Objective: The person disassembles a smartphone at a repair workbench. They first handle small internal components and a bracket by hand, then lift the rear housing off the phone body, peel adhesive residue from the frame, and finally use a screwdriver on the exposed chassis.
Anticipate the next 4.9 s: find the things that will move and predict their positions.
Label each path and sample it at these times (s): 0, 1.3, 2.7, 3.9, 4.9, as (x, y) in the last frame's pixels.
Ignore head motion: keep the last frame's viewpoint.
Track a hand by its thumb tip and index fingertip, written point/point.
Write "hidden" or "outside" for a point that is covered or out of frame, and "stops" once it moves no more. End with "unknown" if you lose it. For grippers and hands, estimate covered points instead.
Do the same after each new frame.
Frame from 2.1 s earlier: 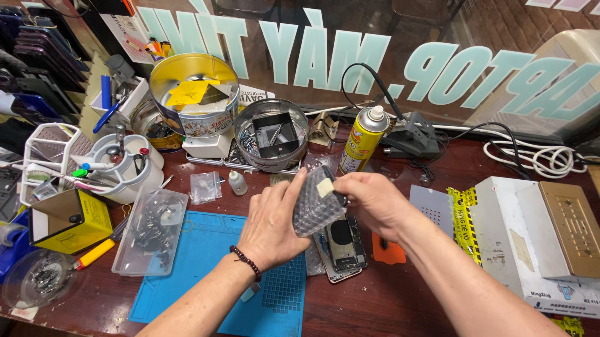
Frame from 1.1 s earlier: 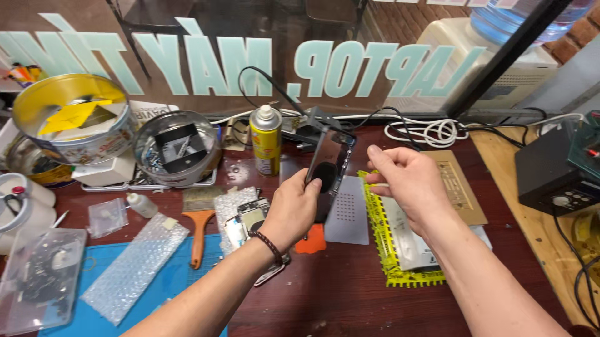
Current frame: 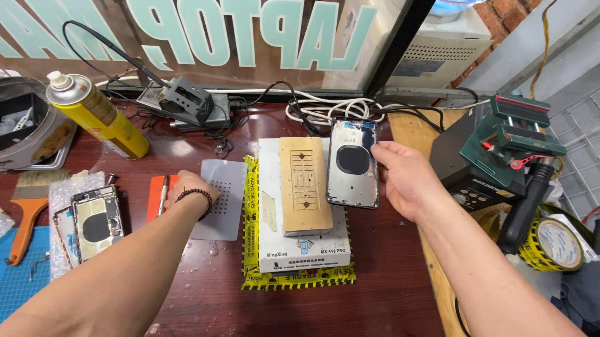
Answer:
black-rimmed silver phone rear housing: (353, 163) (302, 175) (307, 173) (391, 171) (283, 87)
open phone chassis with components: (97, 225) (97, 225) (104, 222) (298, 185) (295, 181)
gray perforated mat: (221, 198) (305, 205) stops
left hand: (220, 194)/(189, 182) (280, 184)/(273, 171) (82, 228)/(78, 231) (282, 182)/(280, 186) (249, 93)/(264, 91)
right hand: (374, 147)/(365, 147) (315, 161)/(321, 158) (311, 143)/(310, 141) (410, 166)/(412, 164) (307, 94)/(304, 93)

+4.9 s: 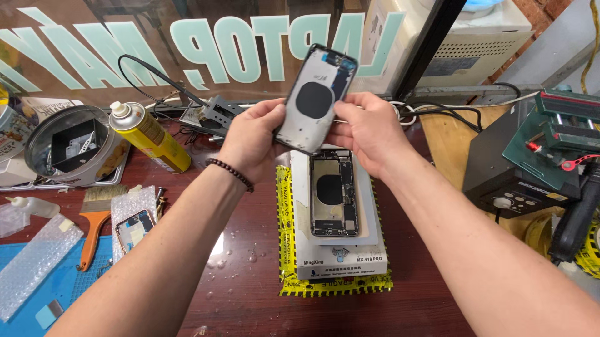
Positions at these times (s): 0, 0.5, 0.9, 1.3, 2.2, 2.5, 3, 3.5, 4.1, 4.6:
black-rimmed silver phone rear housing: (316, 99) (248, 199) (248, 207) stops
open phone chassis with components: (333, 192) (333, 192) (333, 192) (333, 192) (333, 192) (333, 192) (333, 192) (332, 186) (331, 170) (332, 170)
gray perforated mat: (349, 220) (349, 220) (349, 220) (349, 220) (349, 220) (349, 220) (349, 220) (341, 195) (340, 182) (341, 179)
gold precision screwdriver: (160, 205) (160, 205) (160, 205) (160, 205) (172, 206) (161, 178) (295, 163) (385, 184) (401, 166) (386, 182)
left hand: (282, 107)/(296, 103) (231, 208)/(234, 204) (233, 214)/(224, 212) (206, 229)/(193, 221) (178, 209)/(175, 206) (182, 180)/(184, 175) (278, 193)/(263, 156) (313, 200)/(310, 198) (320, 191)/(306, 174) (332, 214)/(326, 196)
right hand: (338, 104)/(335, 101) (391, 127)/(387, 125) (369, 147)/(365, 156) (270, 173)/(269, 183) (234, 202)/(236, 208) (226, 196)/(231, 189) (297, 167)/(305, 146) (380, 184)/(373, 184) (398, 146)/(385, 156) (374, 182)/(381, 174)

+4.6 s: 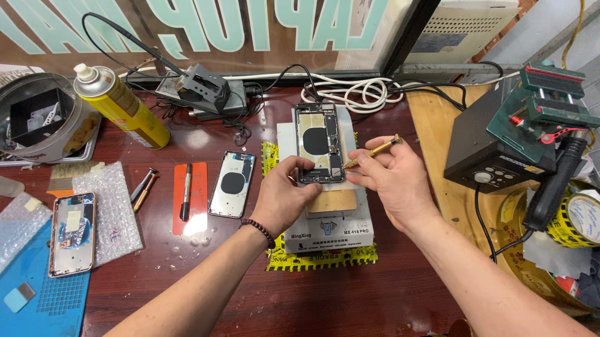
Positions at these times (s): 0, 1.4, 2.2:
gold precision screwdriver: (373, 152) (353, 179) (364, 180)
left hand: (318, 187)/(312, 170) (318, 195)/(314, 215) (324, 195)/(330, 217)
right hand: (361, 154)/(367, 146) (357, 173)/(355, 163) (367, 169)/(362, 172)

